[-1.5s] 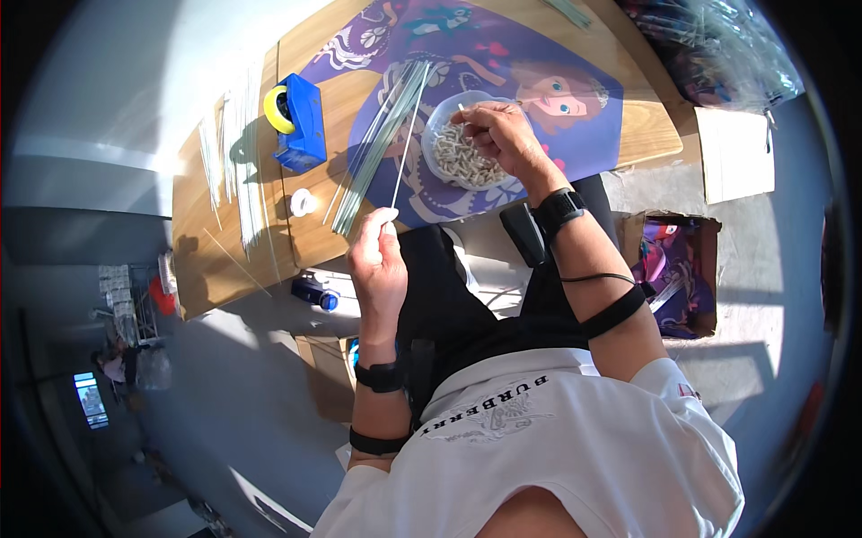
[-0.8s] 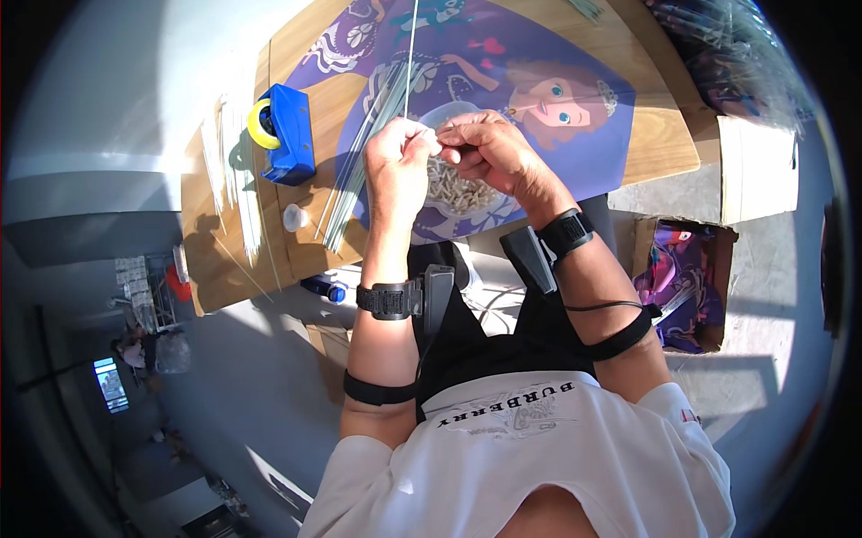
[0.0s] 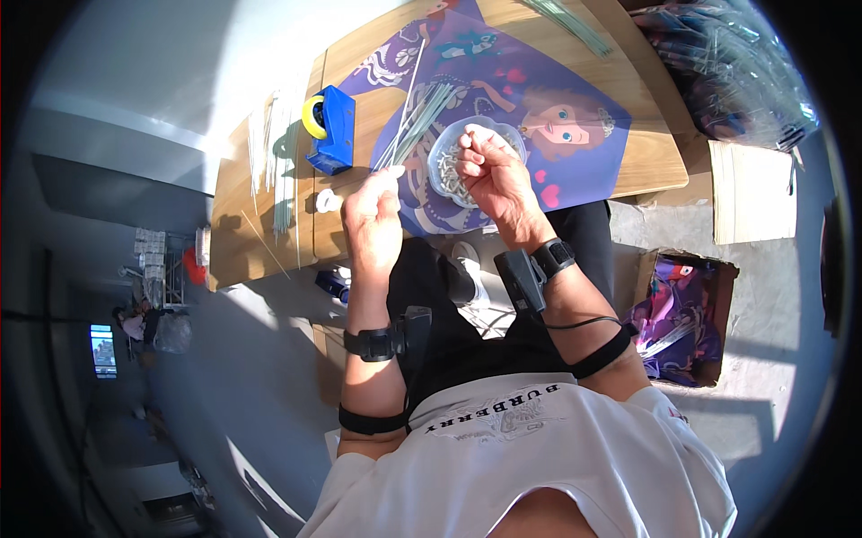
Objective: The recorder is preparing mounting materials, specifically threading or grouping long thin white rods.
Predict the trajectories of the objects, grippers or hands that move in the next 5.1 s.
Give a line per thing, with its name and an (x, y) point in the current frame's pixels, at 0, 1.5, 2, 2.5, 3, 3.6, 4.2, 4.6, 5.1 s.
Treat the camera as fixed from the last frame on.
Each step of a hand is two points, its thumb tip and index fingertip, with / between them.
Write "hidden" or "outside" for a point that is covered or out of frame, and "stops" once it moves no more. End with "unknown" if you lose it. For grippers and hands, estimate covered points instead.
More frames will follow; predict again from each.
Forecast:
thin white rod: (403, 118) (390, 275) (392, 254) (406, 262) (413, 251) (375, 167) (380, 145) stops
bundle of pale green rods: (408, 139) (408, 139) (408, 139) (408, 139) (408, 139) (408, 139) (408, 139) (415, 149) (433, 154)
left hand: (392, 180)/(398, 165) (397, 273)/(407, 234) (395, 260)/(414, 224) (408, 271)/(424, 235) (423, 247)/(418, 246) (378, 181)/(378, 179) (387, 160)/(381, 157) (414, 179)/(400, 170) (418, 185)/(413, 180)
right hand: (479, 134)/(471, 128) (470, 173)/(462, 163) (480, 171)/(477, 164) (492, 185)/(486, 178) (446, 205)/(452, 208) (462, 177)/(459, 182) (477, 163)/(474, 167) (474, 163)/(473, 167) (488, 149)/(481, 148)

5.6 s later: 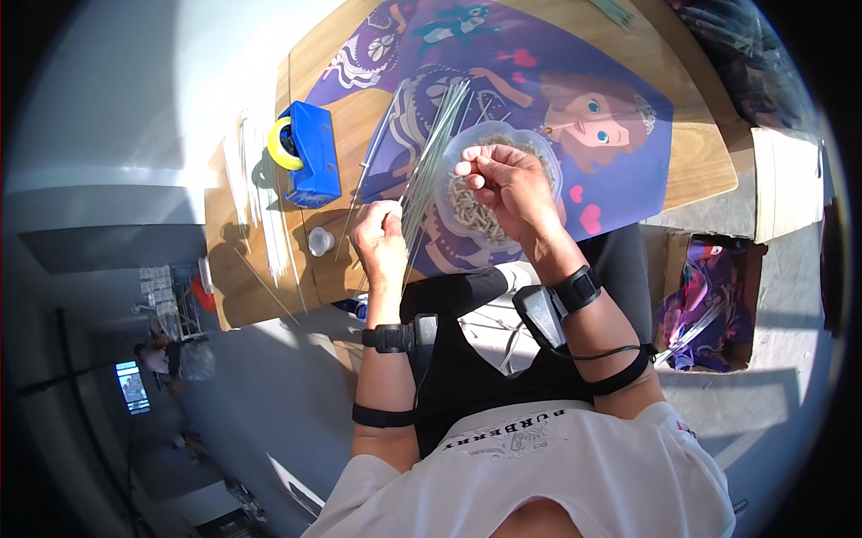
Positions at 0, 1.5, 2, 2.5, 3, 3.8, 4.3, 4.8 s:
thin white rod: hidden (421, 235) (405, 265) (402, 273) (399, 277) (397, 278) (404, 275) (406, 274)
left hand: (392, 214)/(395, 208) (420, 246)/(434, 210) (412, 264)/(418, 235) (408, 275)/(415, 246) (407, 275)/(414, 244) (408, 274)/(417, 243) (415, 271)/(423, 238) (416, 271)/(424, 238)
right hand: (479, 156)/(466, 155) (488, 152)/(459, 160) (495, 152)/(471, 148) (494, 153)/(473, 157) (494, 155)/(478, 152) (498, 150)/(484, 148) stops

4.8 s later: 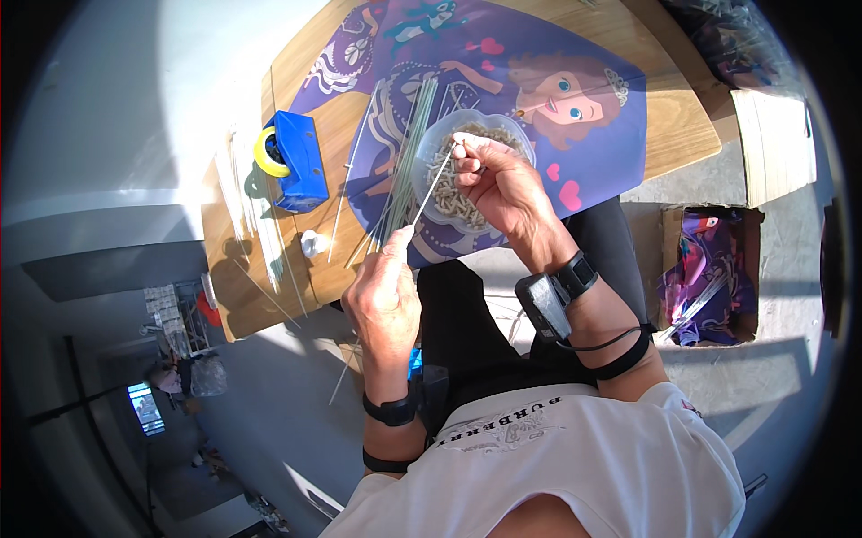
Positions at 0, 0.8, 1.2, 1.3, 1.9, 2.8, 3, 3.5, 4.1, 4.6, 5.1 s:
thin white rod: (391, 265) (393, 265) (392, 265) (392, 265) (414, 259) (383, 172) (358, 156) stops
thin white rod: hidden hidden hidden hidden hidden hidden hidden hidden (378, 130) (391, 224) (388, 254)
left hand: (400, 261)/(404, 227) (401, 265)/(409, 231) (402, 261)/(408, 231) (403, 260)/(408, 230) (415, 260)/(419, 239) (386, 185)/(388, 184) (359, 163)/(359, 162) (398, 161)/(392, 166) (371, 141)/(372, 127) (394, 222)/(396, 196) (394, 245)/(398, 219)
right hand: (471, 141)/(458, 139) (475, 145)/(461, 140) (475, 142)/(465, 141) (474, 141)/(466, 141) (492, 149)/(482, 144) (438, 175)/(445, 184) (458, 153)/(461, 156) (475, 151)/(463, 143) (477, 147)/(463, 143) (473, 133)/(456, 132) (474, 138)/(462, 136)

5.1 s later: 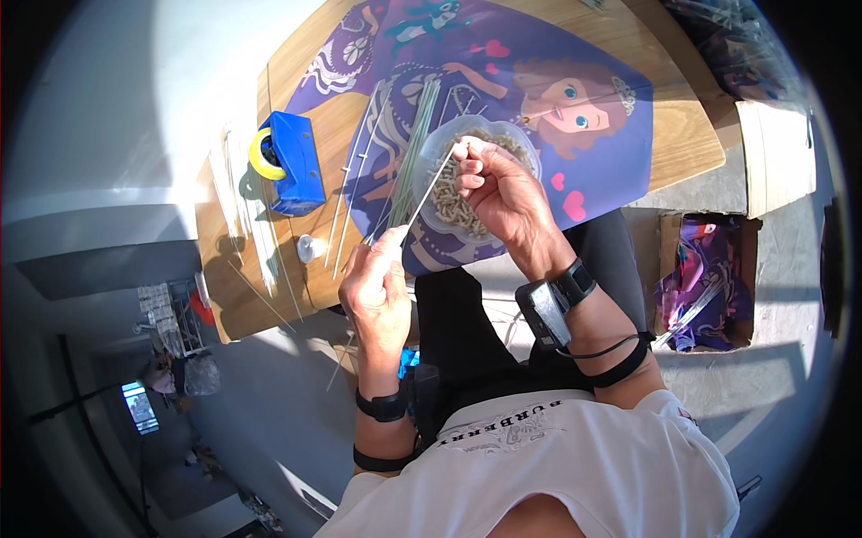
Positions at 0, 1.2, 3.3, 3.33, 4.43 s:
thin white rod: (387, 261) (387, 264) (360, 164) stops
left hand: (395, 254)/(399, 228) (396, 259)/(400, 228) (394, 169)/(388, 168) (395, 171)/(390, 171) (406, 225)/(413, 199)
right hand: (477, 144)/(465, 142) (470, 147)/(463, 141) (477, 149)/(471, 142) (478, 150)/(471, 142) (464, 166)/(448, 149)

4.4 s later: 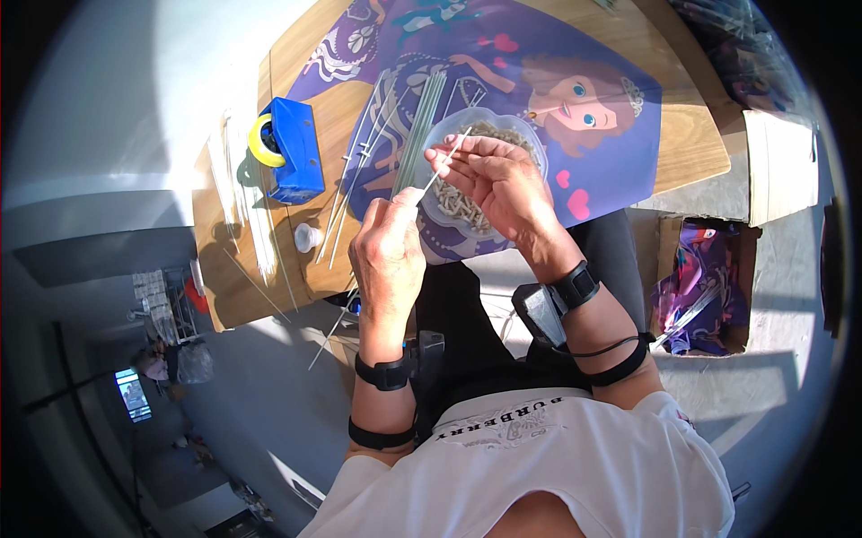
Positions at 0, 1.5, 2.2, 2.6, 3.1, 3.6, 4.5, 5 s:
thin white rod: (392, 234) (384, 253) (388, 254) (388, 254) (387, 251) (411, 250) (356, 158) (356, 158)
right hand: (469, 159)/(454, 141) (477, 141)/(467, 144) (477, 146)/(474, 147) (473, 149)/(470, 141) (477, 147)/(473, 145) (495, 136)/(492, 141) (505, 140)/(497, 134) (522, 122)/(506, 105)

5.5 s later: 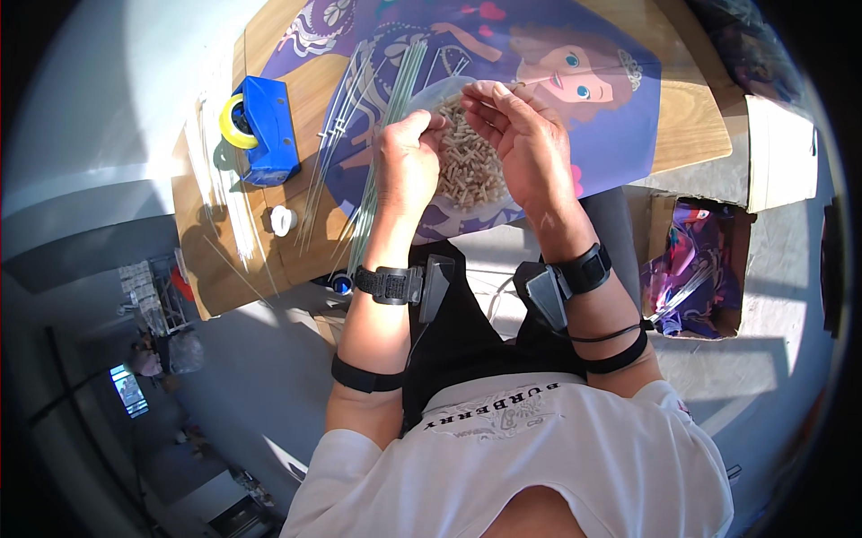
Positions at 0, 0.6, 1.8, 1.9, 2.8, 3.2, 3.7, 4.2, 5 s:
handful of small white connectors: hidden hidden hidden hidden (495, 119) (471, 135) (493, 117) (487, 125) (471, 132)
left hand: (431, 131)/(439, 122) (430, 150)/(435, 138) (444, 155)/(435, 121) (438, 157)/(432, 128) (451, 143)/(448, 140) (434, 127)/(441, 130) (443, 158)/(441, 145) (429, 135)/(432, 132) (464, 120)/(462, 119)
right hand: (503, 86)/(482, 86) (503, 95)/(477, 98) (455, 128)/(458, 121) (463, 120)/(466, 113) (515, 86)/(486, 91) (502, 91)/(464, 100) (529, 78)/(478, 89) (515, 82)/(470, 95) (509, 88)/(464, 100)

